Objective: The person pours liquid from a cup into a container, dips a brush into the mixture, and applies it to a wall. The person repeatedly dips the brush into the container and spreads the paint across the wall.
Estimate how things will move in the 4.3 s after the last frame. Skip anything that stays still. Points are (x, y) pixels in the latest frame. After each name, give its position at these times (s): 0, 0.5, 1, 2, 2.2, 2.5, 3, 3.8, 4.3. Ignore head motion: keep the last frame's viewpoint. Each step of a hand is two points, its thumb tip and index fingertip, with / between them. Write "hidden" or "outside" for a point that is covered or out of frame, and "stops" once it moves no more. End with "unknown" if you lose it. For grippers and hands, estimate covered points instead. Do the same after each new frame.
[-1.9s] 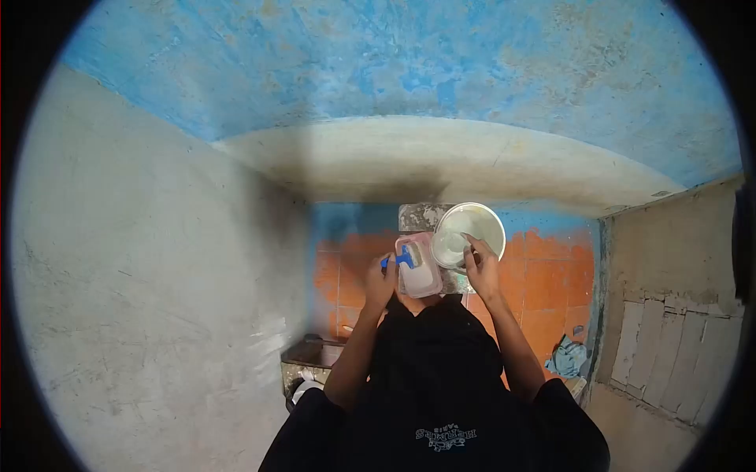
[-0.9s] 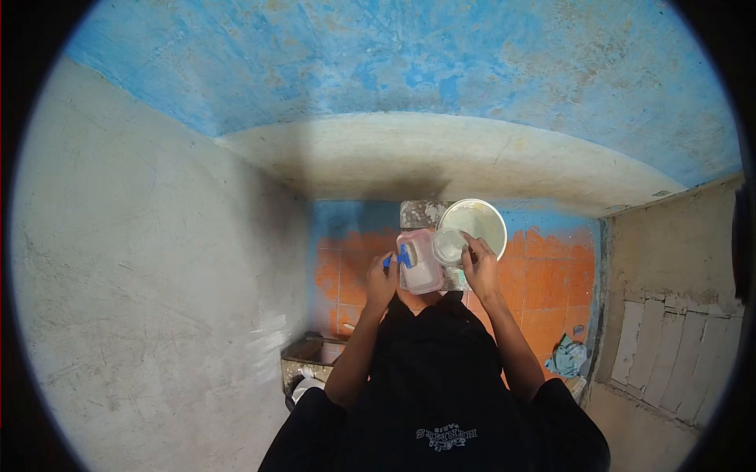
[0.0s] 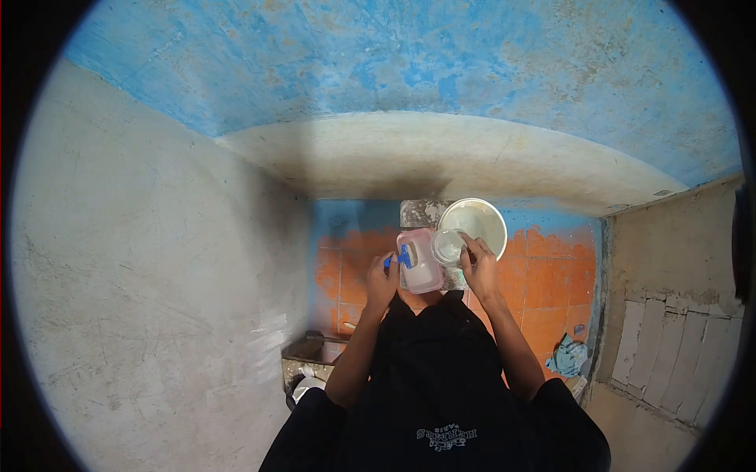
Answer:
blue-handled paintbrush: (404, 256) (408, 257) (424, 274) (420, 246) (423, 255) (426, 268) (424, 264) (422, 264) (412, 257)
clear plastic cup: (448, 245) (448, 246) (468, 242) (469, 242) (468, 242) (464, 241) (464, 244) (460, 246) (450, 250)
left hand: (395, 258)/(393, 253) (402, 259)/(400, 253) (421, 273)/(423, 268) (418, 258)/(419, 252) (418, 265)/(421, 260) (419, 274)/(421, 268) (417, 267)/(421, 262) (417, 271)/(419, 266) (404, 261)/(405, 255)
right hand: (465, 251)/(461, 234) (466, 251)/(463, 234) (480, 247)/(481, 232) (481, 246)/(482, 232) (479, 247)/(480, 231) (476, 246)/(475, 232) (474, 251)/(473, 235) (472, 251)/(470, 236) (466, 257)/(463, 239)

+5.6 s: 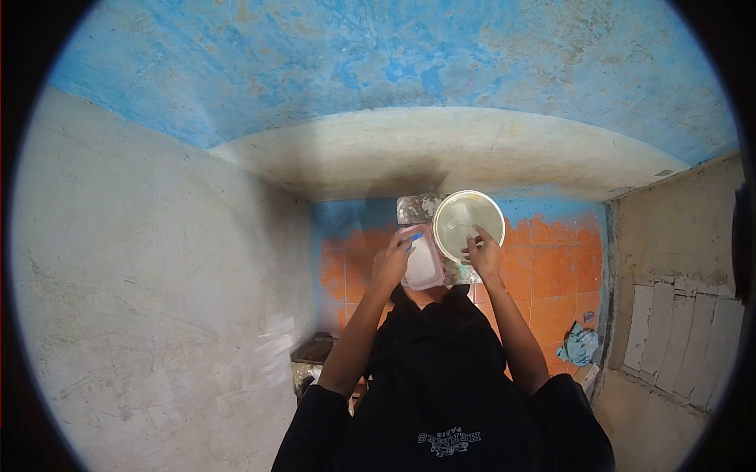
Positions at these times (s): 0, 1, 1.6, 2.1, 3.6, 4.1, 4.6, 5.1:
blue-handled paintbrush: (413, 237) (424, 264) (428, 267) (418, 244) (414, 263) (416, 270) (411, 259) (418, 262)
left hand: (413, 252)/(412, 241) (421, 274)/(423, 267) (424, 265)/(426, 261) (415, 247)/(416, 241) (415, 266)/(411, 263) (419, 268)/(413, 265) (412, 264)/(408, 258) (414, 266)/(413, 260)
right hand: (468, 238)/(474, 225) (451, 278)/(449, 272) (443, 276)/(442, 270) stops

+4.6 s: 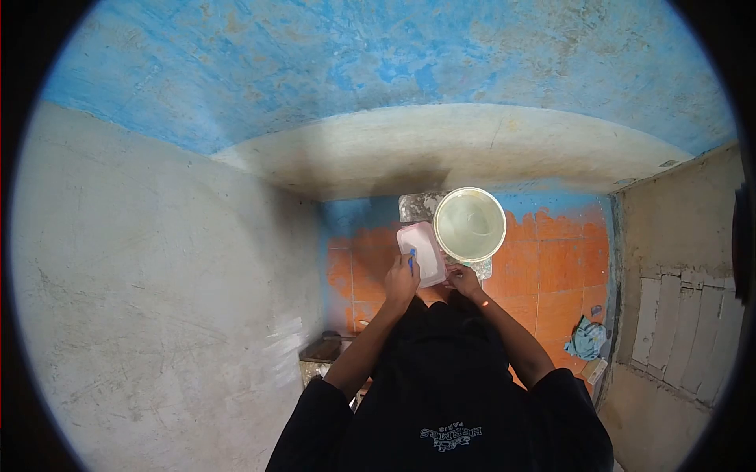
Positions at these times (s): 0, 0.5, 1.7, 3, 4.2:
blue-handled paintbrush: (412, 257) (420, 260) (419, 235) (422, 244) (428, 275)
left hand: (414, 262)/(409, 257) (416, 264)/(415, 259) (417, 247)/(419, 239) (418, 249)/(420, 243) (424, 273)/(426, 270)

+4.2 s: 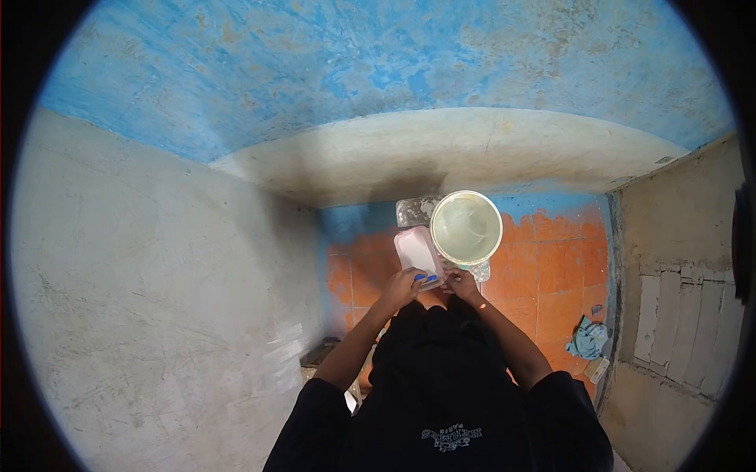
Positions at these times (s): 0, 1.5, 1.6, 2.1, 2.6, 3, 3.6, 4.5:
blue-handled paintbrush: (426, 278) (427, 280) (429, 280) (419, 248) (419, 252) (427, 278) (421, 265) (413, 240)
left hand: (422, 277)/(424, 274) (420, 281)/(423, 276) (422, 280)/(426, 276) (414, 253)/(416, 247) (415, 266)/(422, 257) (419, 284)/(424, 277) (418, 265)/(421, 262) (410, 249)/(412, 242)

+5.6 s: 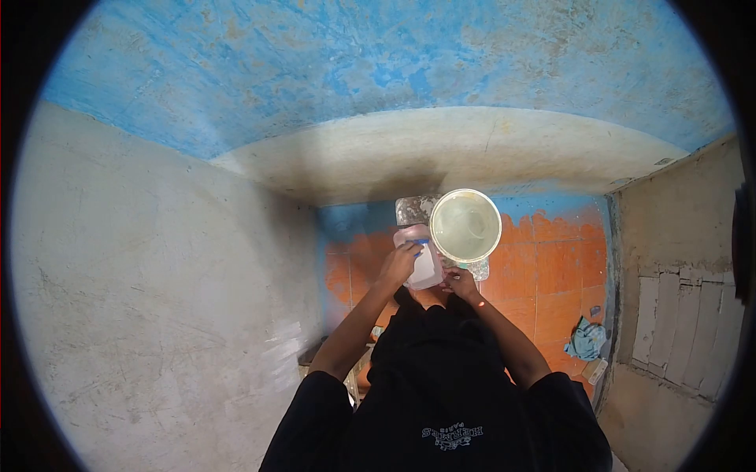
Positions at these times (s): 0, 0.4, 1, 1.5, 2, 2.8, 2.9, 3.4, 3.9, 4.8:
blue-handled paintbrush: (417, 243) (426, 272) (420, 245) (417, 261) (428, 270) (412, 236) (413, 237) (420, 260) (418, 266) (417, 249)
left hand: (415, 256)/(420, 249) (419, 284)/(427, 277) (417, 257)/(421, 251) (414, 262)/(415, 257) (424, 269)/(426, 265) (409, 242)/(410, 236) (410, 247)/(412, 241) (416, 266)/(418, 260) (415, 265)/(417, 260) (413, 250)/(417, 245)

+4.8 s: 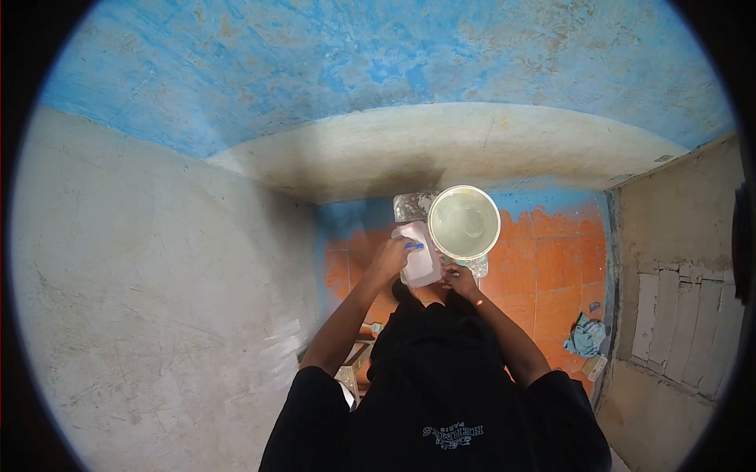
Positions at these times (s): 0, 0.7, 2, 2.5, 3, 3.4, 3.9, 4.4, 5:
blue-handled paintbrush: (415, 247) (418, 257) (413, 245) (418, 266) (416, 239) (408, 238) (414, 248) (413, 258) (410, 242)
left hand: (411, 248)/(415, 243) (413, 256)/(415, 251) (405, 243)/(403, 244) (412, 262)/(409, 262) (406, 252)/(416, 247) (404, 256)/(408, 247) (431, 258)/(427, 254) (428, 261)/(424, 261) (420, 247)/(413, 245)

